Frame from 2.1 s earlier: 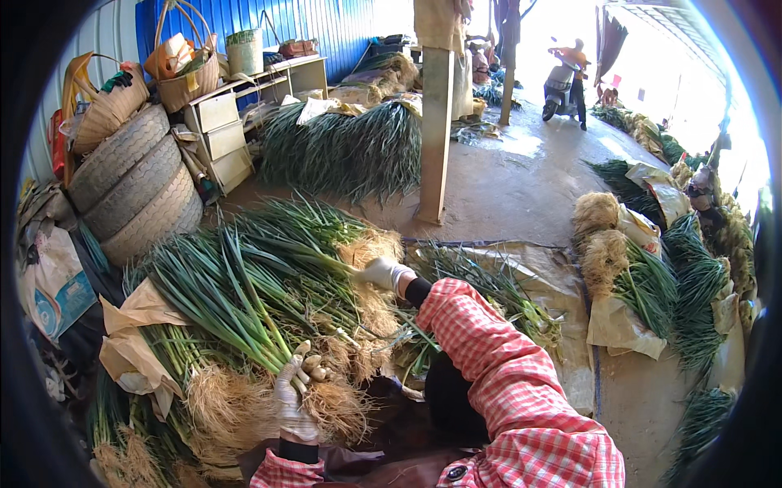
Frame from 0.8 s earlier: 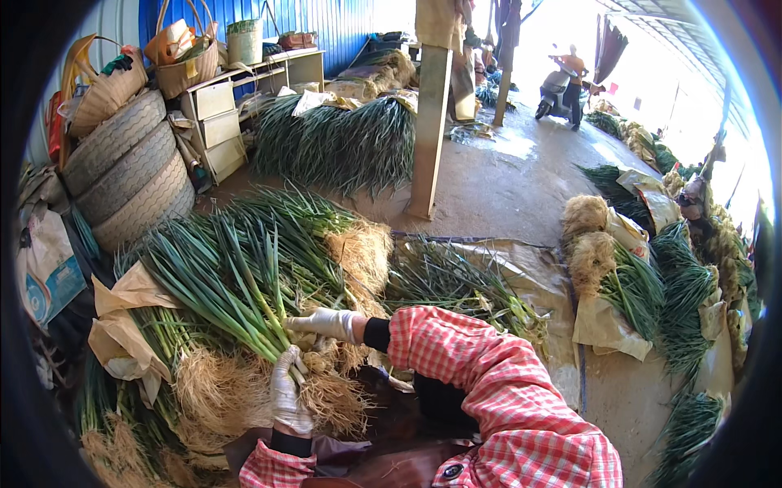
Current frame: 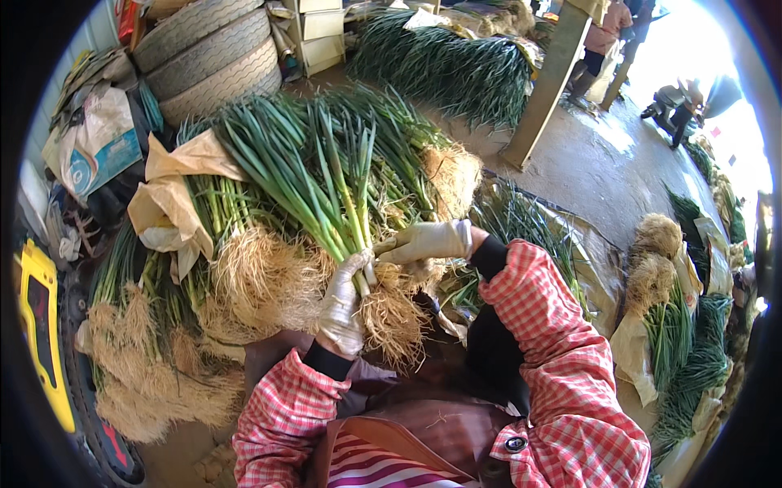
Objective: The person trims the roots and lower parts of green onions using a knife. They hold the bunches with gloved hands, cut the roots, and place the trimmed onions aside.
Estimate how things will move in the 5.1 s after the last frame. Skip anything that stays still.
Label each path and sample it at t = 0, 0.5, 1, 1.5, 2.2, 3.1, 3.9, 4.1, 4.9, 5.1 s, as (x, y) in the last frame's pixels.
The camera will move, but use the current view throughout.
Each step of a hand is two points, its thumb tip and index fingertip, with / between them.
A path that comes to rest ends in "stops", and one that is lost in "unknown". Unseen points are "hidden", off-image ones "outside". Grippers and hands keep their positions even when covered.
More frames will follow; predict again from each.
bunch of green onions: (324, 213) (335, 208) (329, 207) (335, 207) (327, 199) (315, 209) (318, 209) (323, 211) (334, 224) (345, 220)
left hand: (362, 253)/(374, 245) (371, 254)/(382, 254) (369, 256)/(387, 243) (392, 269)/(405, 264) (354, 260)/(376, 251) (354, 242)/(376, 244) (356, 240)/(382, 242) (361, 249)/(382, 250) (380, 256)/(403, 253) (387, 260)/(409, 258)
right hand: (386, 258)/(380, 258) (432, 186)/(420, 200) (359, 194)/(352, 207) (357, 211)/(365, 217) (356, 195)/(357, 216) (399, 244)/(395, 257) (408, 213)/(416, 222) (361, 219)/(363, 234) (385, 207)/(382, 211) (433, 203)/(446, 201)

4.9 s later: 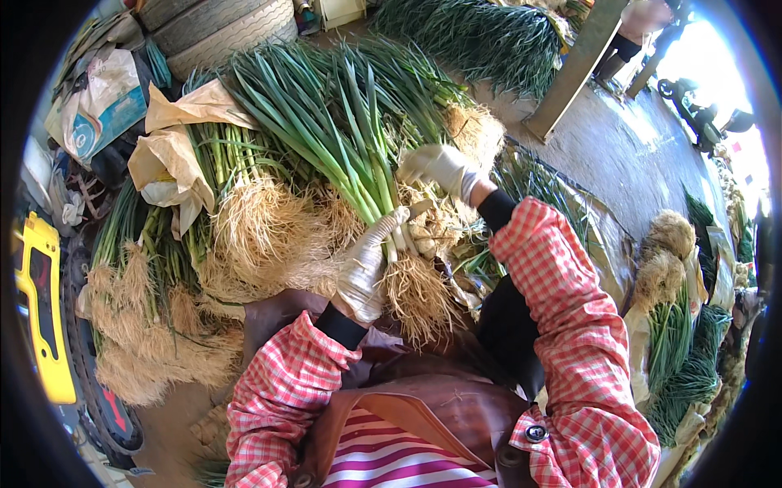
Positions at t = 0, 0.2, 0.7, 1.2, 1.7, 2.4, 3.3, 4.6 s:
bunch of green onions: (351, 177) (364, 173) (329, 158) (339, 165) (341, 167) (342, 164) (336, 159) (344, 171)
left hand: (399, 215)/(424, 213) (408, 220)/(430, 220) (378, 198)/(391, 194) (388, 210)/(398, 211) (386, 207)/(392, 212) (387, 217)/(400, 217) (377, 210)/(396, 205) (395, 223)/(400, 220)
right hand: (407, 163)/(402, 168) (455, 165)/(469, 164) (449, 161)/(454, 160) (409, 209)/(408, 214) (416, 174)/(415, 203) (402, 164)/(400, 174) (548, 158)/(543, 161) (384, 167)/(384, 185)

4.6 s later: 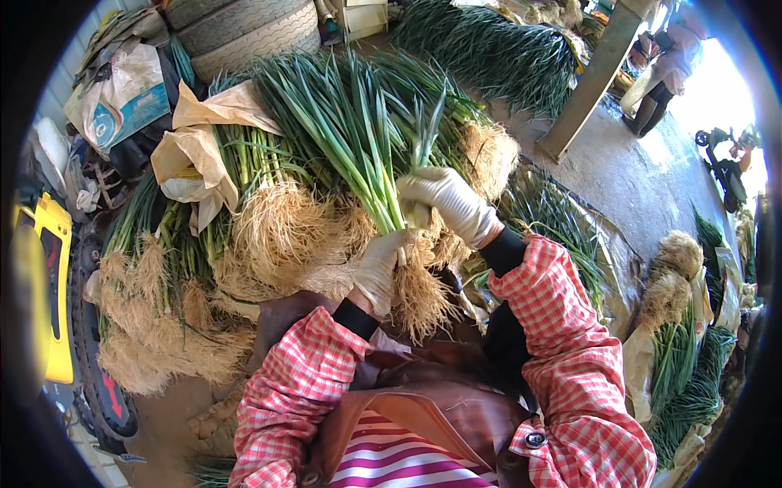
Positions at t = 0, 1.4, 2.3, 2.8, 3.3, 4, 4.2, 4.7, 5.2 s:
bunch of green onions: (364, 181) (367, 176) (359, 162) (344, 168) (341, 159) (349, 172) (354, 172) (362, 179) (357, 178)
left hand: (410, 232)/(415, 230) (398, 223)/(408, 229) (376, 198)/(395, 188) (373, 201)/(391, 195) (380, 202)/(397, 196) (390, 213)/(401, 213) (399, 218)/(414, 216) (406, 225)/(425, 227) (390, 222)/(407, 220)
right hand: (403, 178)/(402, 195) (412, 217)/(410, 219) (538, 182)/(536, 189) (470, 201)/(480, 201) (484, 145)/(482, 152) (433, 193)/(427, 207) (417, 182)/(413, 204) (423, 165)/(416, 187) (420, 158)/(419, 181)

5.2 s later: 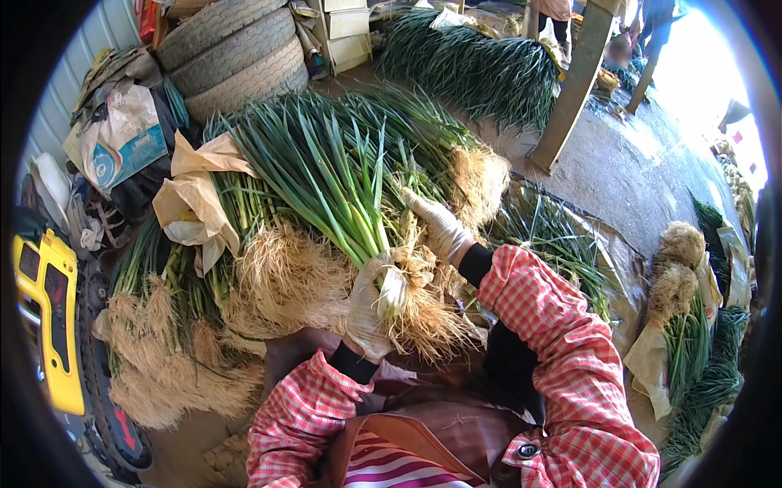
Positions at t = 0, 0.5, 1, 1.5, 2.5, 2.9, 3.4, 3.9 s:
bunch of green onions: (348, 220) (331, 215) (329, 210) (341, 216) (354, 225) (353, 225) (353, 213) (347, 211)
left hand: (382, 258)/(399, 255) (367, 247)/(381, 245) (371, 248)/(385, 249) (386, 249)/(401, 253) (402, 263)/(410, 271) (397, 261)/(409, 268) (392, 263)/(405, 263) (379, 263)/(390, 264)
right hand: (408, 193)/(409, 215) (413, 224)/(418, 246) (561, 218)/(560, 232) (442, 201)/(453, 229) (409, 237)/(413, 234) (472, 212)/(476, 213) (406, 201)/(412, 218) (394, 210)/(410, 215)

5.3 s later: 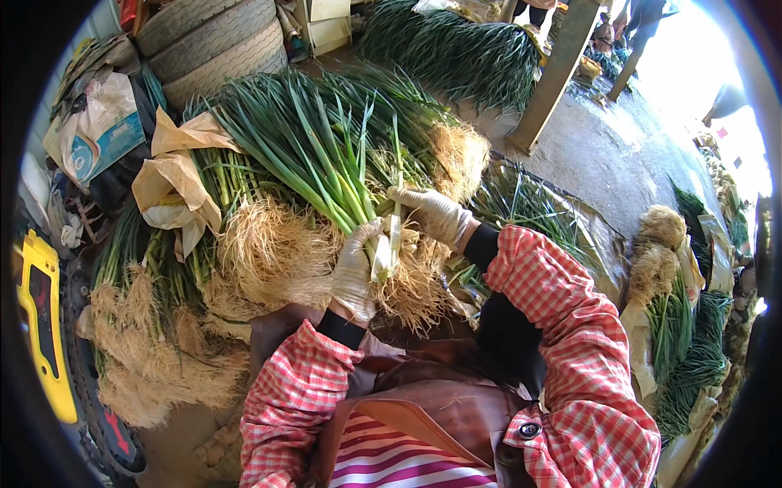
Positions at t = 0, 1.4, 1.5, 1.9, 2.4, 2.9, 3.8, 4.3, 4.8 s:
bunch of green onions: (336, 193) (345, 191) (346, 185) (341, 182) stops
left hand: (374, 220)/(388, 219) (380, 223)/(398, 223) (379, 219)/(391, 219) (381, 213)/(388, 214) (390, 216)/(393, 218) (383, 208)/(387, 214) (381, 208)/(395, 209) (364, 202)/(381, 197) (369, 226)/(377, 213)
right hand: (396, 192)/(387, 204) (395, 246)/(398, 243) (401, 239)/(402, 243) (438, 233)/(438, 241) (407, 280)/(425, 272) (419, 319)/(420, 321) (404, 242)/(411, 240) (436, 240)/(436, 237) (396, 252)/(393, 239)

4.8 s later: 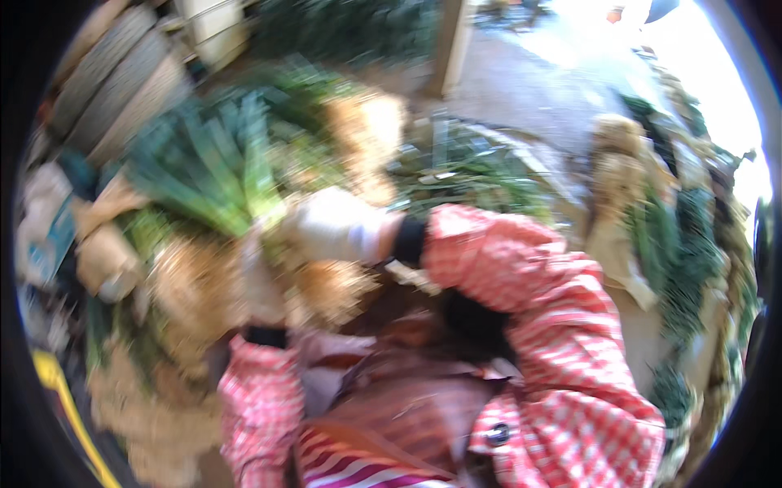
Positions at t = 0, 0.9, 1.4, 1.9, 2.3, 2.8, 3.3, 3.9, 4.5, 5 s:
bunch of green onions: (232, 195) (234, 224) (245, 214) (232, 189) (200, 303) outside outside outside hidden hidden
left hand: (268, 232)/(277, 215) (251, 219)/(267, 211) (276, 227)/(293, 220) (227, 317)/(216, 314) (171, 403)/(151, 394) outside (341, 486)/(345, 484) (139, 460)/(123, 438) (271, 214)/(286, 202) (259, 182)/(275, 172)
right hand: (302, 249)/(296, 237) (419, 163)/(417, 159) (263, 199)/(271, 225) (257, 141)/(236, 147) (273, 113)/(240, 129) (167, 188)/(160, 214) (306, 129)/(294, 125) (326, 141)/(332, 140) (360, 194)/(367, 186) (328, 80)/(329, 84)

